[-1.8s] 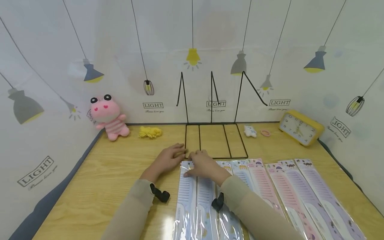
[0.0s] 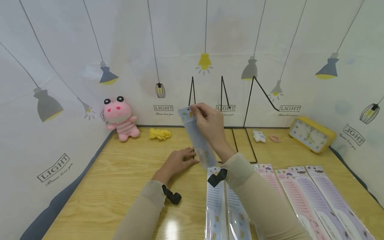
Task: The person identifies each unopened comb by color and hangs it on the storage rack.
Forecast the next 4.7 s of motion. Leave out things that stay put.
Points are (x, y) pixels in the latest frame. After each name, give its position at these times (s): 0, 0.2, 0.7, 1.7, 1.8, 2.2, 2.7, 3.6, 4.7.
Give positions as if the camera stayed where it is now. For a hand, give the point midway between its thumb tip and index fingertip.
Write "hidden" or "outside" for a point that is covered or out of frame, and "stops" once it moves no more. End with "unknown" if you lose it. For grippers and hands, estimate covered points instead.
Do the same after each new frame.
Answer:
blue comb in clear packet: (197, 137) (198, 138) (194, 119) (193, 109) stops
blue comb in clear packet: (215, 206) (215, 206) (215, 206) (215, 206) (215, 206) (215, 206) (214, 204) (207, 196) (211, 166)
right hand: (191, 108) (191, 107) (193, 95) (207, 123) (209, 133) (213, 167) (214, 169) (217, 160) (214, 132)

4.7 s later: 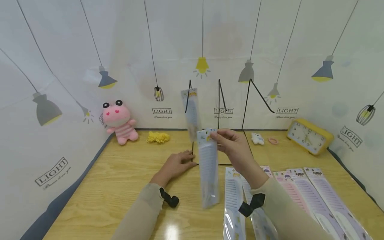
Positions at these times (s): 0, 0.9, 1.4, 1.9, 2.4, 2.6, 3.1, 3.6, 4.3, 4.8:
blue comb in clear packet: (209, 168) (196, 142) (197, 130) (193, 119) (190, 118) stops
blue comb in clear packet: (234, 205) (234, 205) (234, 205) (234, 205) (234, 205) (234, 205) (234, 205) (234, 205) (228, 204) (229, 199)
right hand: (211, 134) (191, 113) (192, 103) (194, 98) (200, 107) (206, 119) (228, 155) (232, 170) (232, 173) (236, 163)

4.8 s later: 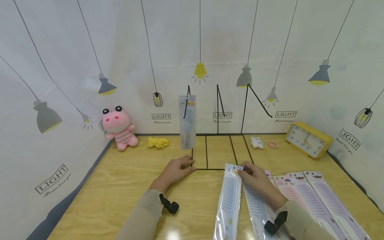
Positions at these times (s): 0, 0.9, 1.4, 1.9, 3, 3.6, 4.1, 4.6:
blue comb in clear packet: (229, 203) (229, 194) (206, 155) (196, 147) (191, 141) (194, 135) (194, 131) (191, 128)
right hand: (235, 167) (239, 152) (201, 128) (190, 118) (188, 121) (197, 136) (195, 130) (194, 131)

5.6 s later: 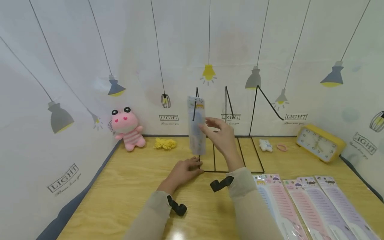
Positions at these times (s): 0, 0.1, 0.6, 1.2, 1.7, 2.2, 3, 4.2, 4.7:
blue comb in clear packet: (268, 202) (268, 202) (268, 202) (268, 202) (263, 210) (263, 210) (266, 202) (213, 156) (203, 149)
right hand: (202, 122) (200, 125) (225, 151) (255, 175) (257, 178) (257, 177) (260, 163) (206, 130) (195, 122)

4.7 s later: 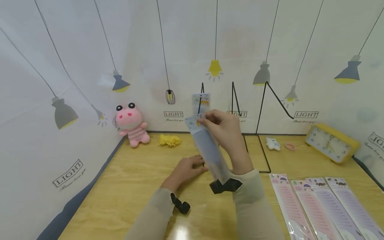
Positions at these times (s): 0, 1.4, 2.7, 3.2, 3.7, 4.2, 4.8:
blue comb in clear packet: (209, 149) (206, 139) (204, 126) stops
pink comb in clear packet: (290, 207) (290, 207) (290, 207) (290, 207) (290, 207) (290, 207) (312, 219)
right hand: (200, 120) (203, 116) (206, 123) (208, 120) (215, 149) (276, 163) (278, 173)

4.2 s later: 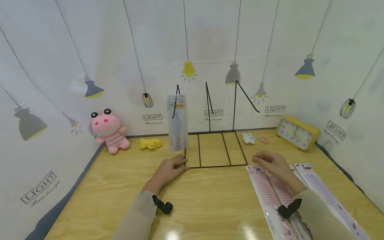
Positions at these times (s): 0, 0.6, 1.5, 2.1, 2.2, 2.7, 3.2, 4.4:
pink comb in clear packet: (268, 201) (267, 200) (266, 199) (265, 197) (265, 196) (266, 193) (256, 182) (217, 144)
right hand: (251, 155) (254, 165) (255, 163) (257, 158) (257, 157) (259, 153) (251, 141) (219, 114)

